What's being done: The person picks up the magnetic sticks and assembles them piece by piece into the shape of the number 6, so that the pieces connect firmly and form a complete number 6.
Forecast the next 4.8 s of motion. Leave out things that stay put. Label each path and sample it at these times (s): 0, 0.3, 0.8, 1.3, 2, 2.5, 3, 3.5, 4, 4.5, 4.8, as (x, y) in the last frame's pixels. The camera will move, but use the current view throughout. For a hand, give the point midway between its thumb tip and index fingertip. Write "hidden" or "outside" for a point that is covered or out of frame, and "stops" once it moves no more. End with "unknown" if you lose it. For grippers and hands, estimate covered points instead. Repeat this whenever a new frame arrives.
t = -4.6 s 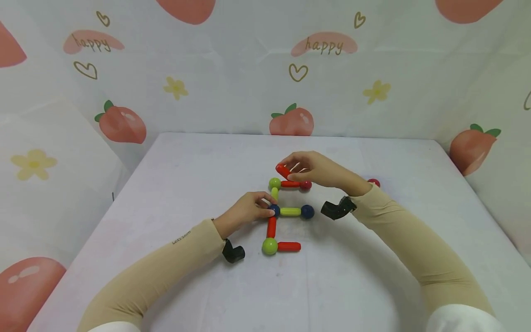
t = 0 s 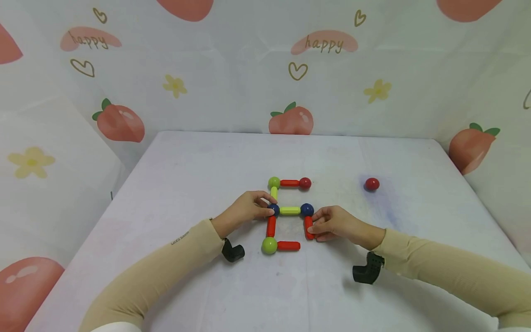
red magnetic ball: (372, 184) (372, 184) (372, 184) (372, 184) (372, 184) (372, 184) (372, 184) (372, 184) (372, 183) (367, 183) (353, 187)
left hand: (273, 210) (271, 208) (275, 226) (279, 248) stops
right hand: (308, 227) (307, 227) (308, 227) (308, 227) (308, 227) (320, 214) (355, 168) (369, 170) (368, 182) (362, 182) (349, 187)

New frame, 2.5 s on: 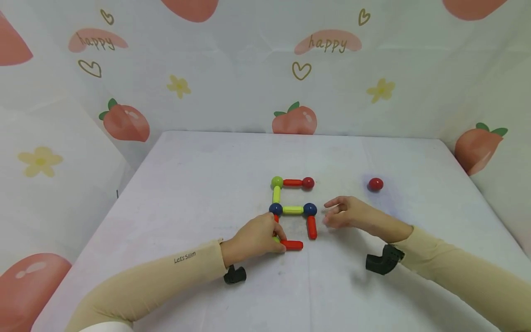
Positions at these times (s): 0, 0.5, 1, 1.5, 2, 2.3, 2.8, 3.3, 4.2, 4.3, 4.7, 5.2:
red magnetic ball: (376, 184) (376, 184) (376, 184) (376, 183) (370, 183) (356, 187) (327, 227) (316, 243) (310, 245) stops
right hand: (322, 214) (359, 168) (373, 170) (371, 182) (365, 182) (352, 187) (322, 230) (312, 246) (308, 247) (308, 246) (316, 229) (313, 226)

